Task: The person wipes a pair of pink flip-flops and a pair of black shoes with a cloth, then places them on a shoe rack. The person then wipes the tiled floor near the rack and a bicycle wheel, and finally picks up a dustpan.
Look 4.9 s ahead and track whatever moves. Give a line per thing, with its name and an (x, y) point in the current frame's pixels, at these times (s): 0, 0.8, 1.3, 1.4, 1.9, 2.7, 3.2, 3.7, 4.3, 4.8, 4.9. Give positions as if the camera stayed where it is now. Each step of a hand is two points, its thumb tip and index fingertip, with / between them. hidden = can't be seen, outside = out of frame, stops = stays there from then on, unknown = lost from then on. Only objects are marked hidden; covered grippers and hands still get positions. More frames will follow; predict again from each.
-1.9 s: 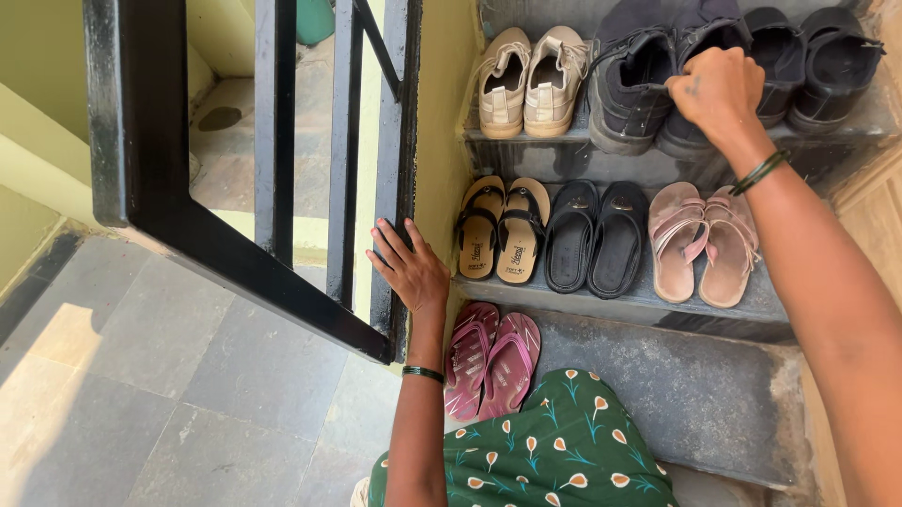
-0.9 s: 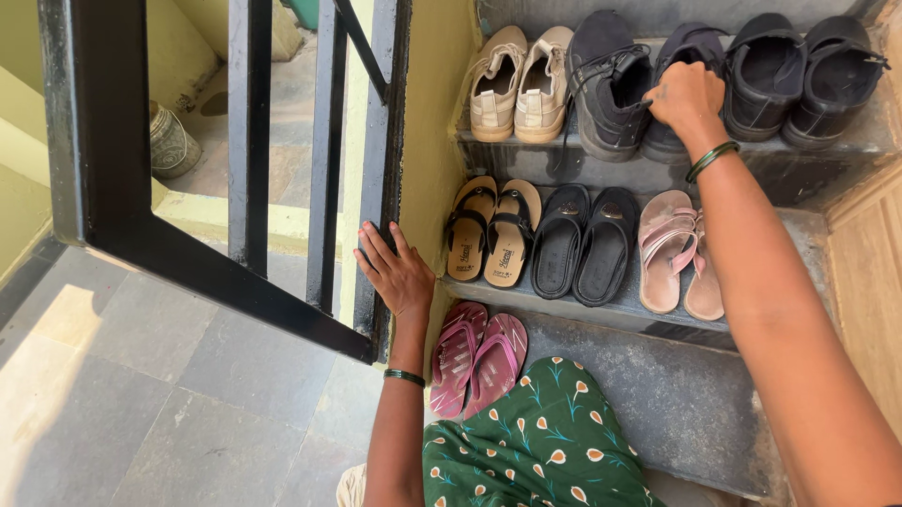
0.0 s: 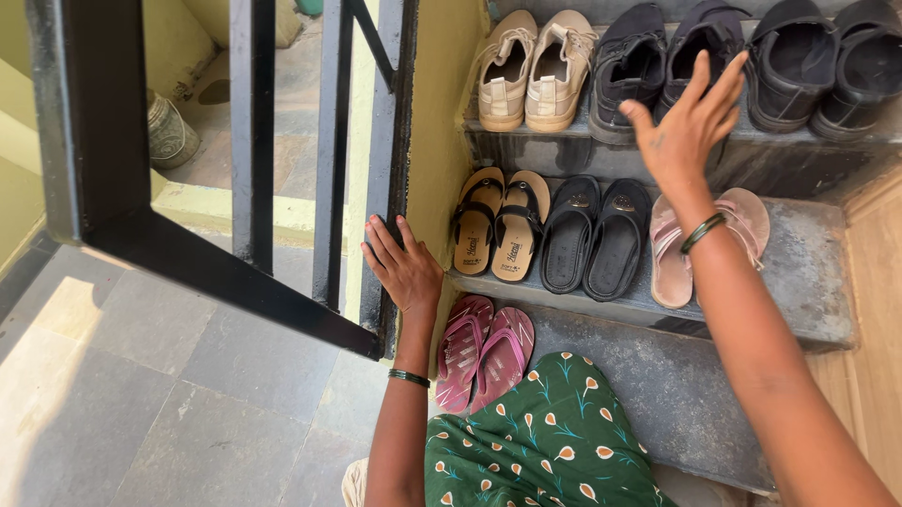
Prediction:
pair of black lace-up sneakers: (662, 70) (662, 70) (662, 70) (662, 70) (662, 70) (660, 75) (660, 78) (654, 88) stops
pair of black strap shoes: (825, 68) (825, 68) (825, 68) (825, 68) (825, 68) (825, 68) (825, 68) (825, 68) (826, 59) (837, 56) (842, 56)
left hand: (420, 242)/(397, 215) (421, 243)/(398, 217) (421, 241)/(398, 217) (421, 241)/(398, 217) (423, 241)/(401, 216) (423, 242)/(402, 217) (423, 242)/(401, 217) (438, 238)/(417, 211) (516, 219)/(508, 195) (516, 227)/(508, 206) (517, 229)/(509, 208)
right hand: (629, 113)/(701, 61) (526, 128)/(565, 74) (526, 104)/(546, 83) (523, 103)/(546, 80) (565, 128)/(604, 80) (616, 108)/(647, 77) (628, 106)/(657, 82) (703, 95)/(728, 69) (772, 106)/(815, 87) (792, 98)/(835, 93) (795, 96)/(838, 91)

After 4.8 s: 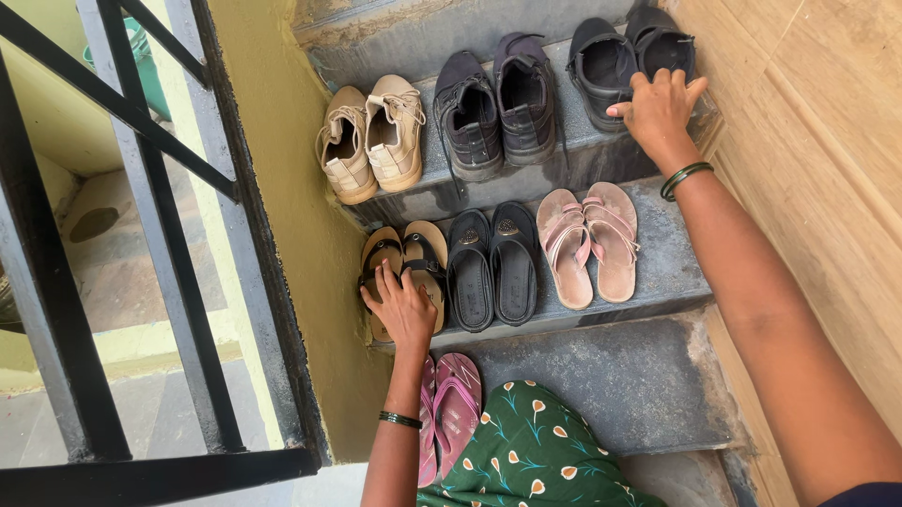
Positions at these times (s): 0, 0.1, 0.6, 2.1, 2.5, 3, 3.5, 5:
pair of black strap shoes: (631, 63) (635, 63) (620, 78) hidden hidden hidden hidden hidden
pair of pale pink sandals: (588, 244) (588, 244) (588, 244) (597, 237) (600, 237) (641, 238) (634, 249) (634, 249)
pair of black slippers: (492, 265) (492, 265) (492, 265) (492, 265) (492, 265) (492, 265) (499, 260) (529, 263)
left hand: (419, 288)/(405, 271) (421, 290)/(407, 272) (424, 297)/(411, 281) (348, 353)/(348, 340) (350, 352)/(353, 352) (352, 349)/(355, 353) (353, 355)/(357, 355) (350, 358)/(351, 354)
right hand: (610, 106)/(640, 94) (612, 104)/(642, 92) (602, 109)/(630, 88) (586, 251)/(608, 240) (603, 233)/(612, 229) (647, 235)/(656, 237) (501, 269)/(521, 267) (399, 299)/(421, 291)

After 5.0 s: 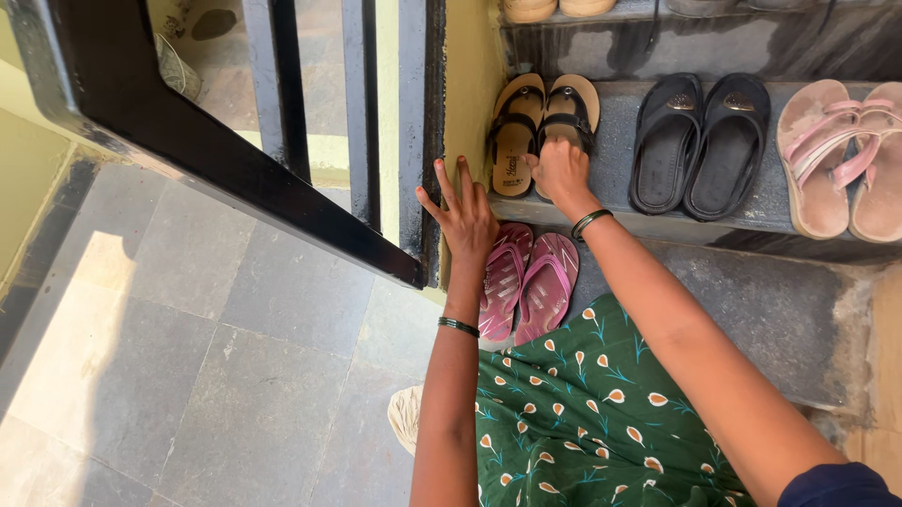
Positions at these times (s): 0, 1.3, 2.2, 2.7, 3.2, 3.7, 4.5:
pair of pale pink sandals: (846, 159) (846, 159) (846, 159) (858, 134) (857, 141) (858, 156) (858, 156)
left hand: (471, 199)/(471, 196) (471, 197)/(473, 193) (477, 195)/(476, 198) (479, 192)/(478, 196) (484, 195)/(475, 195) (488, 199)/(468, 185) (431, 347)/(432, 334)
right hand: (526, 156)/(551, 153) (663, 130)/(678, 139) (716, 133)/(734, 135) (854, 148)/(883, 147) (861, 147)/(874, 151) (783, 162)/(804, 144) (473, 367)/(473, 347)

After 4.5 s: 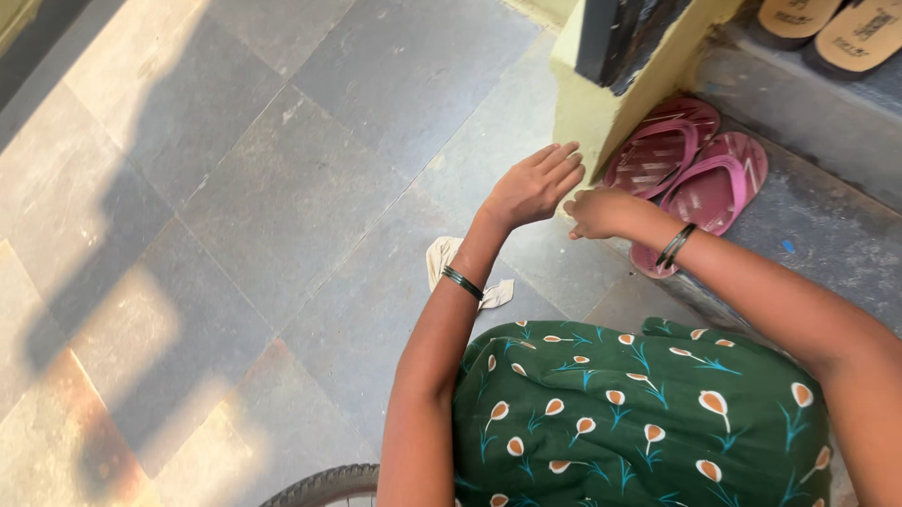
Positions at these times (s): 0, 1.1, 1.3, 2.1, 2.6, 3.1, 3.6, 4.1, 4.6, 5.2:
pair of dark pink flip-flops: (684, 172) (684, 172) (684, 172) (684, 172) (679, 160) (695, 156) (588, 206) (521, 201) (520, 217) (551, 218)
off-white cloth: (454, 272) (667, 119) (739, 148) outside outside outside (828, 212) (699, 192) (661, 114) (670, 221)
left hand: (565, 183)/(575, 169) (504, 141)/(512, 137) (529, 143)/(539, 137) (635, 164)/(628, 151) (690, 152)/(668, 144) (682, 142)/(664, 142) (583, 178)/(572, 172) (504, 182)/(497, 179) (504, 201)/(496, 197) (536, 198)/(529, 192)
right hand: (574, 238)/(581, 219) (650, 161)/(639, 108) unknown

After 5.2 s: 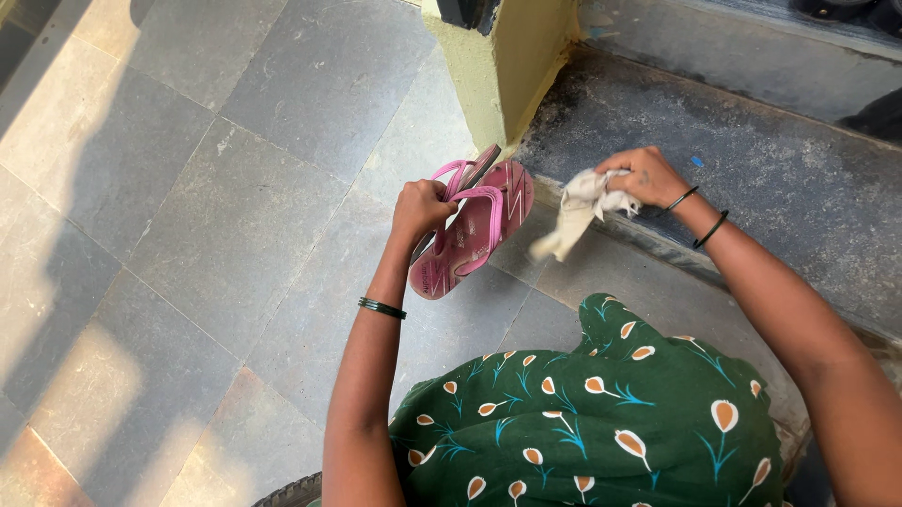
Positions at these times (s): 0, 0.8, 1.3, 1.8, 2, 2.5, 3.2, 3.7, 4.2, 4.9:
pair of dark pink flip-flops: (471, 223) (450, 228) (461, 225) (546, 191) (591, 135) (586, 134) (572, 130) (595, 121) (596, 113) (605, 127)
off-white cloth: (585, 207) (566, 83) (628, 128) (732, 144) (727, 147) (728, 148) (734, 149) (677, 186) outside outside
left hand: (451, 207)/(445, 203) (431, 217)/(426, 213) (448, 213)/(442, 207) (532, 165)/(522, 168) (577, 127)/(566, 125) (586, 134)/(565, 130) (578, 122)/(553, 130) (574, 113)/(576, 102) (578, 111)/(584, 101) (567, 117)/(571, 109)
right hand: (613, 185)/(601, 171) (560, 104)/(563, 72) (642, 153)/(618, 141) (744, 174)/(744, 143) (733, 190)/(745, 152) (734, 192)/(744, 149) (740, 194)/(752, 149) (694, 219)/(667, 196) (851, 230)/(869, 196) (845, 273)/(857, 275)

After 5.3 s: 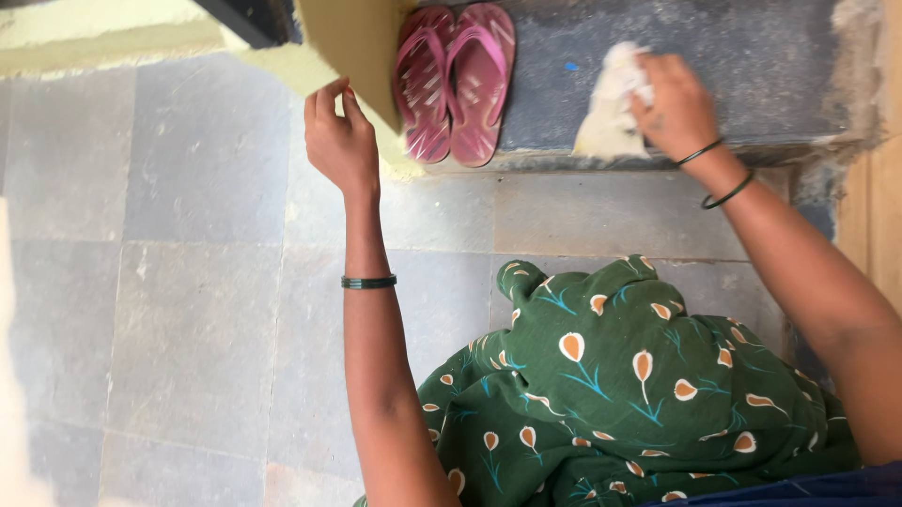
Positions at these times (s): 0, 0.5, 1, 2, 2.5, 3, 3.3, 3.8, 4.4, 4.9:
off-white cloth: (615, 104) (647, 162) (645, 188) (595, 183) (403, 197) (589, 278) (459, 239) (483, 209) (439, 177) (502, 311)
left hand: (346, 93)/(347, 86) (315, 94)/(316, 90) (314, 119)/(317, 114) (220, 127)/(224, 127) (208, 132)/(217, 133) (212, 137)/(224, 139) (205, 162)/(211, 163) (192, 202)/(204, 201) (209, 214)/(214, 214) unknown
right hand: (626, 102)/(635, 65) (672, 160)/(666, 149) (610, 212)/(638, 183) (578, 204)/(594, 174) (440, 206)/(419, 201) (605, 247)/(599, 267) (484, 222)/(471, 234) (521, 204)/(494, 203) (453, 168)/(455, 164) (521, 289)/(506, 315)

